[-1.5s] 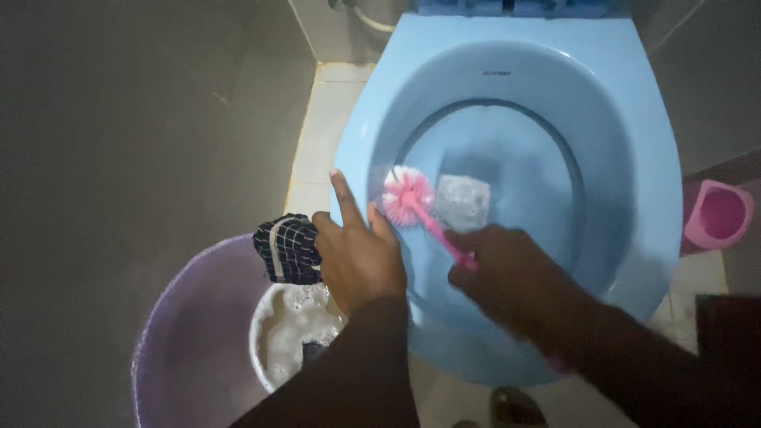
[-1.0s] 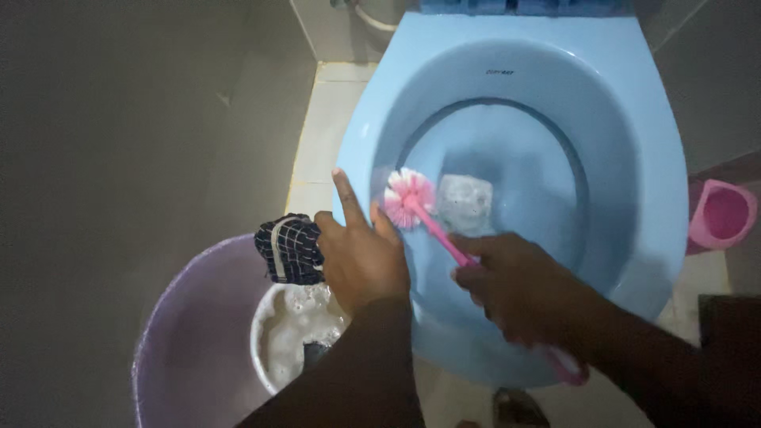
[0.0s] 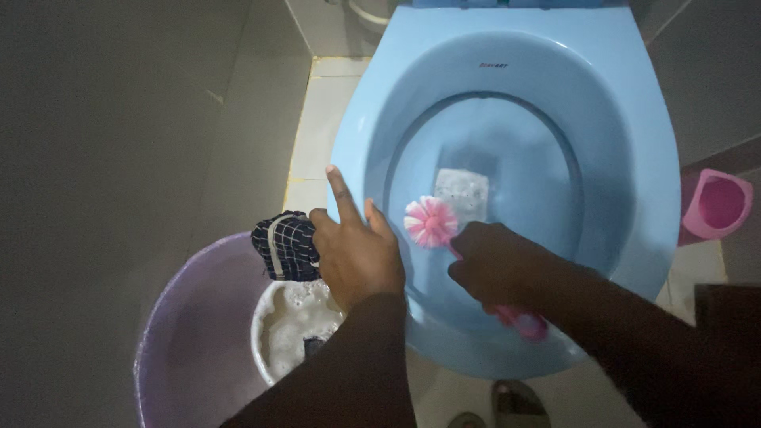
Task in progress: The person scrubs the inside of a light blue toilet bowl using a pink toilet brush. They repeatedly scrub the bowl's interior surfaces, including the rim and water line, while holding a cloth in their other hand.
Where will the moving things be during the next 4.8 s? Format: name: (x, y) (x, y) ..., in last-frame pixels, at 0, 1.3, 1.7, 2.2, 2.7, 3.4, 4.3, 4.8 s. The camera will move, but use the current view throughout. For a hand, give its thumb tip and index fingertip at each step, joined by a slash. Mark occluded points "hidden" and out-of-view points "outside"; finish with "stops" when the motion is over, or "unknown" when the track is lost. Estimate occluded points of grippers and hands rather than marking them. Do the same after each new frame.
pink toilet brush: (436, 227) (427, 228) (424, 235) (457, 227) (452, 233) (449, 241) (465, 259) (507, 221)
right hand: (464, 275)/(468, 278) (457, 275)/(468, 279) (459, 290)/(471, 288) (492, 289)/(501, 289) (495, 289)/(500, 283) (486, 301)/(496, 296) (512, 300)/(523, 299) (561, 261)/(562, 258)

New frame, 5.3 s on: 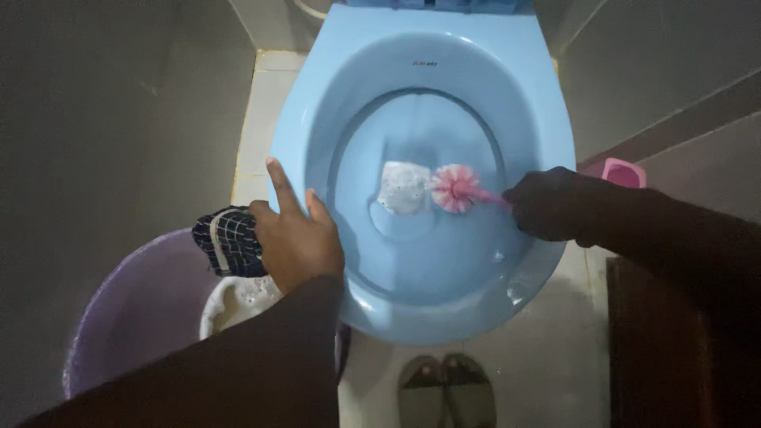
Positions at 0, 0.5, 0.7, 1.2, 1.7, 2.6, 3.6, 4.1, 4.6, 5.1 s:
pink toilet brush: (465, 191) (423, 223) (395, 225) (367, 217) (351, 210) (362, 204) (432, 144) (434, 126) (381, 144) (385, 163)
right hand: (532, 242)/(531, 237) (466, 263)/(473, 260) (443, 278)/(456, 284) (414, 269)/(421, 267) (382, 254)/(385, 252) (390, 253)/(395, 258) (441, 187)/(438, 175) (453, 182)/(451, 168) (399, 196)/(395, 209) (396, 216)/(399, 222)

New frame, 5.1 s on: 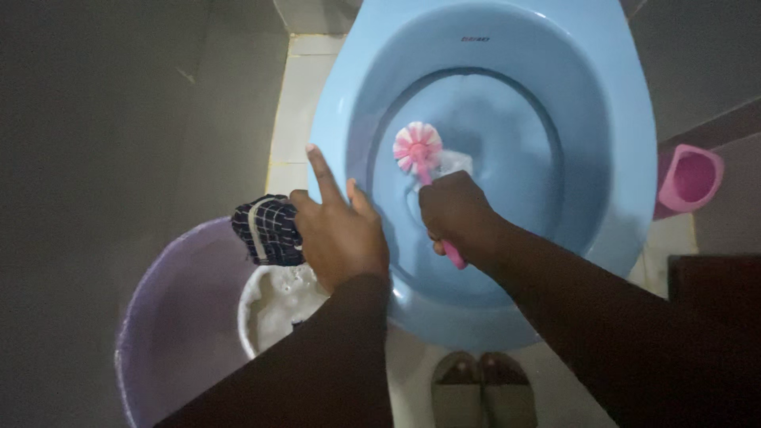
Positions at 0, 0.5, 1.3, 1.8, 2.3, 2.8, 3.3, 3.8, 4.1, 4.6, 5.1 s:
pink toilet brush: (420, 158) (442, 160) (442, 140) (446, 228) (452, 226) (451, 228) (442, 203) (445, 173) (403, 204) (405, 198) (416, 166)
right hand: (429, 215)/(431, 221) (447, 174)/(447, 180) (461, 173)/(461, 183) (491, 263)/(495, 262) (493, 278)/(499, 277) (489, 275)/(509, 282) (459, 257)/(465, 254) (451, 229)/(458, 232) (424, 271)/(431, 269) (422, 256)/(423, 259) (426, 232)/(432, 237)

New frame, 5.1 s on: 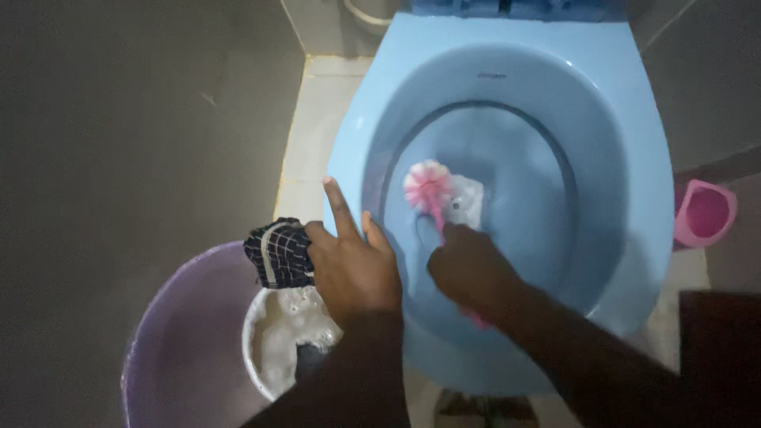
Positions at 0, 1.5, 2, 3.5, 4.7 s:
pink toilet brush: (433, 199) (487, 203) (501, 202) (524, 190) (513, 227)
left hand: (371, 218)/(328, 183) (369, 220)/(326, 184) (371, 218)/(327, 182) (371, 217)/(330, 183) (445, 235)/(448, 188)
right hand: (442, 265)/(448, 270) (511, 254)/(509, 232) (525, 248)/(522, 233) (566, 258)/(565, 247) (542, 276)/(557, 280)

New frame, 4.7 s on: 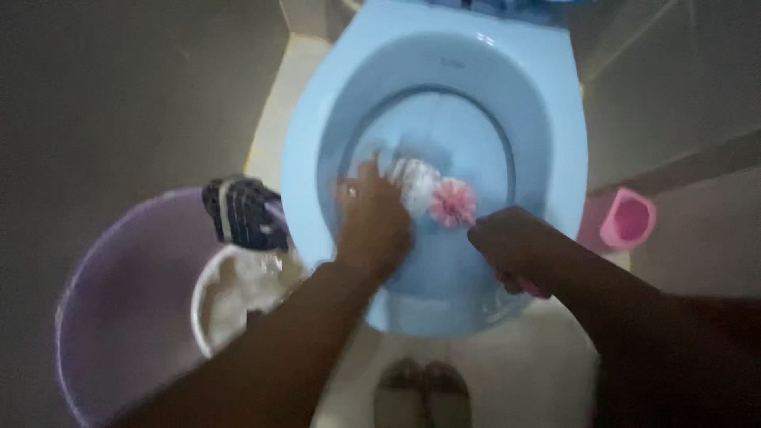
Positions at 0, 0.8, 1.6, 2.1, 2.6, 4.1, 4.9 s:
pink toilet brush: (458, 210) (460, 205) (499, 194) (489, 177) (458, 169) (465, 181) (452, 185)
left hand: (396, 211)/(402, 168) (492, 227)/(499, 233) (497, 235)/(496, 230) (498, 211)/(492, 206) (488, 203)/(480, 197) (509, 219)/(492, 209) (495, 221)/(483, 213)
right hand: (479, 255)/(491, 260) (485, 264)/(487, 256) (555, 129)/(596, 102) (556, 128)/(594, 104) (554, 130)/(590, 108) (552, 130)/(588, 110) (557, 133)/(593, 115)

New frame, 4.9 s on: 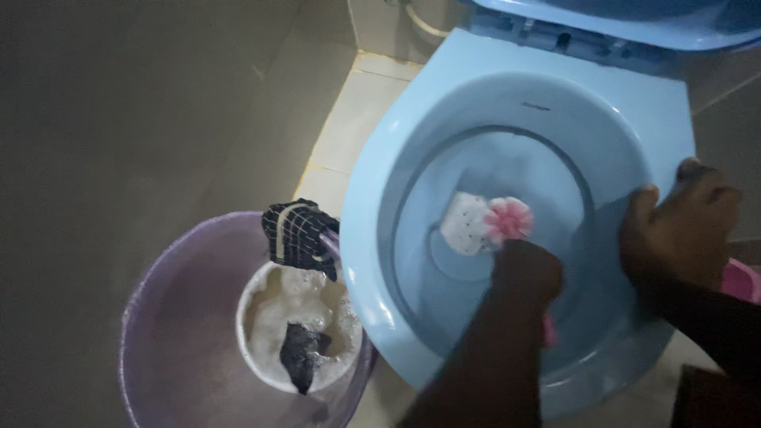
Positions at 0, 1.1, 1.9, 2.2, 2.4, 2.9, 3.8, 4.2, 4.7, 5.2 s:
pink toilet brush: (510, 226) (519, 259) (542, 248) (517, 233) (546, 242) (518, 230) (461, 182) (551, 212) (467, 189) (507, 208)
left hand: (554, 274)/(541, 261) (553, 308)/(536, 289) (574, 295)/(562, 284) (563, 278)/(552, 269) (581, 301)/(572, 294) (560, 287)/(554, 285) (503, 222)/(499, 224) (568, 268)/(543, 244) (489, 258)/(481, 237) (523, 266)/(517, 266)

